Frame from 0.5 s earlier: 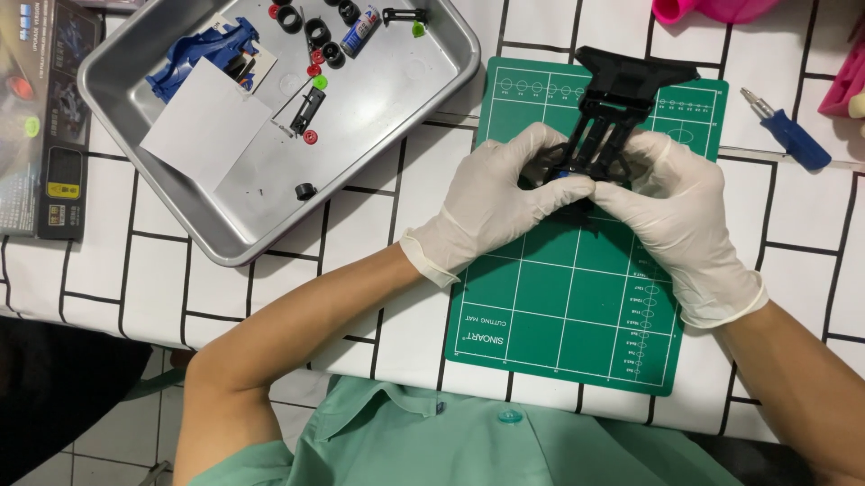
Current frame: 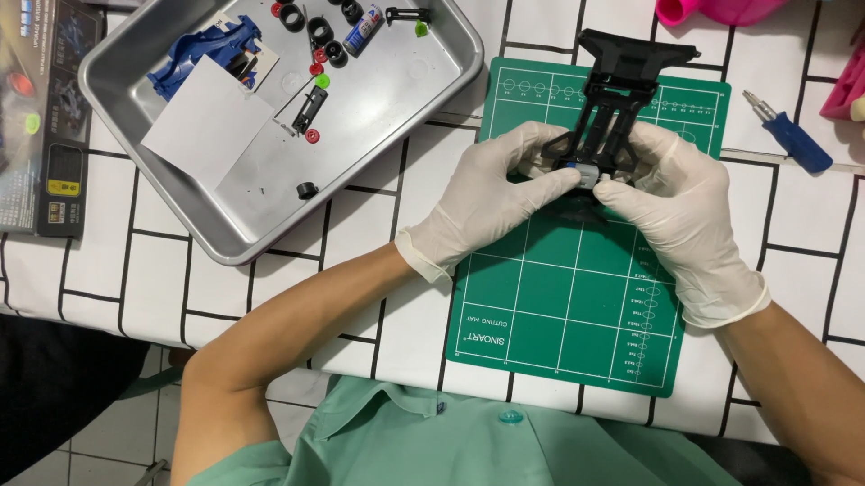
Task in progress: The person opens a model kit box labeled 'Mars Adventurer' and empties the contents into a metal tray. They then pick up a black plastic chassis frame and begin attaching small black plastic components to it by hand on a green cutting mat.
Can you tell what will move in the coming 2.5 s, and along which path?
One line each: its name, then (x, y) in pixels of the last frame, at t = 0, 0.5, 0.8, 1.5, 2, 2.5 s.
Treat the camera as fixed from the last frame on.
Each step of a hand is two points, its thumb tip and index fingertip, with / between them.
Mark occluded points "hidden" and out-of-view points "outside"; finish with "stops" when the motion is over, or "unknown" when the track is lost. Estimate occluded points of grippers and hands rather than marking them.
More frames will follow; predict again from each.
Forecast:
left hand: (576, 177)/(575, 143) (573, 194)/(582, 132) (570, 197)/(582, 124) (574, 184)/(582, 127) (566, 169)/(575, 116) (552, 158)/(560, 122)
right hand: (593, 187)/(607, 123) (593, 184)/(610, 124) (595, 178)/(616, 118) (595, 180)/(612, 119) (612, 166)/(620, 110) (617, 166)/(624, 116)

